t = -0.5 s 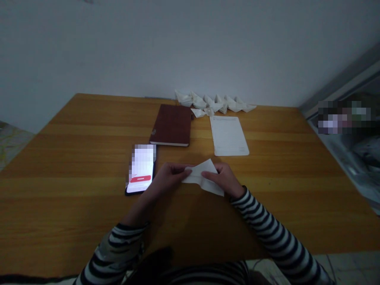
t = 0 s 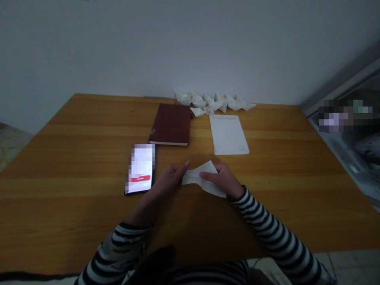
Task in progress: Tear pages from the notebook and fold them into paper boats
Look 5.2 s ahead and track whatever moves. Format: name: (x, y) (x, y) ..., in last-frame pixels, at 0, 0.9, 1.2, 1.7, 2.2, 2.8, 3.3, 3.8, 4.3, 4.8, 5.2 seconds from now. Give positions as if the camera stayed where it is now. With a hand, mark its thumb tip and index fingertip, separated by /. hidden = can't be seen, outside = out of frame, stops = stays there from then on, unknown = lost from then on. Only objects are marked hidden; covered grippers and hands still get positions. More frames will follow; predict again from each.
folded white paper sheet: (205, 177) (200, 166) (203, 161) (197, 156) (199, 156) (197, 158) (200, 159) (198, 159) (200, 163) (187, 157) (186, 158)
left hand: (193, 163)/(198, 177) (189, 164)/(188, 162) (192, 175)/(194, 161) (186, 160)/(186, 160) (183, 157)/(182, 149) (189, 161)/(187, 162) (187, 160)/(186, 149) (192, 168)/(190, 155) (192, 166)/(199, 165) (193, 178)/(199, 166) (186, 157)/(192, 151)
right hand: (200, 174)/(202, 177) (214, 159)/(208, 161) (217, 159)/(216, 155) (215, 170)/(210, 160) (216, 157)/(215, 153) (209, 163)/(210, 158) (212, 160)/(211, 161) (203, 166)/(204, 158) (208, 165)/(205, 158) (188, 176)/(190, 152) (212, 160)/(212, 149)

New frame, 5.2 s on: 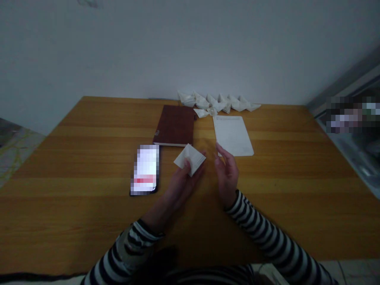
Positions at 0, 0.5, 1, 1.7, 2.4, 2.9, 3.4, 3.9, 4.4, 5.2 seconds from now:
folded white paper sheet: (190, 159) (195, 161) (187, 175) (191, 178) (198, 162) (196, 165) (197, 169) (199, 166) stops
left hand: (190, 158)/(196, 152) (196, 162)/(201, 163) (176, 152)/(180, 162) (193, 166)/(185, 178) (193, 163)/(190, 151) (201, 179)/(200, 160) (195, 167)/(199, 170) (192, 162)/(191, 159) stops
right hand: (216, 162)/(216, 150) (198, 170)/(201, 183) (195, 182)/(204, 190) (198, 182)/(210, 190) (202, 168)/(204, 181) (212, 162)/(209, 172) (203, 175)/(202, 167) (208, 166)/(212, 171) (210, 166)/(215, 172) (207, 164)/(209, 158)

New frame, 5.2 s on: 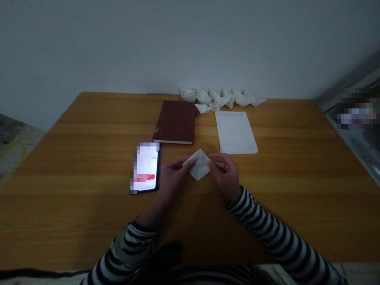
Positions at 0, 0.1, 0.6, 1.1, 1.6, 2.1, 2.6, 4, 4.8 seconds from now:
left hand: (195, 160)/(194, 157) (194, 159)/(193, 158) (197, 162)/(202, 160) (203, 169)/(199, 169) (196, 163)/(200, 170) (195, 163)/(194, 152) (199, 169)/(198, 158) (197, 170)/(198, 163) (198, 167)/(198, 166)
right hand: (208, 162)/(211, 156) (206, 164)/(207, 155) (207, 160)/(200, 160) (204, 164)/(204, 147) (209, 163)/(206, 147) (209, 162)/(202, 157) (203, 173)/(199, 157) (201, 176)/(197, 165) (204, 164)/(199, 162)

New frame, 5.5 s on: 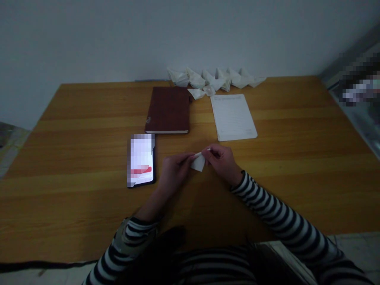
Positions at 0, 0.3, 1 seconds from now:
left hand: (195, 157)/(199, 158) (198, 157)/(200, 163) (203, 160)/(205, 164)

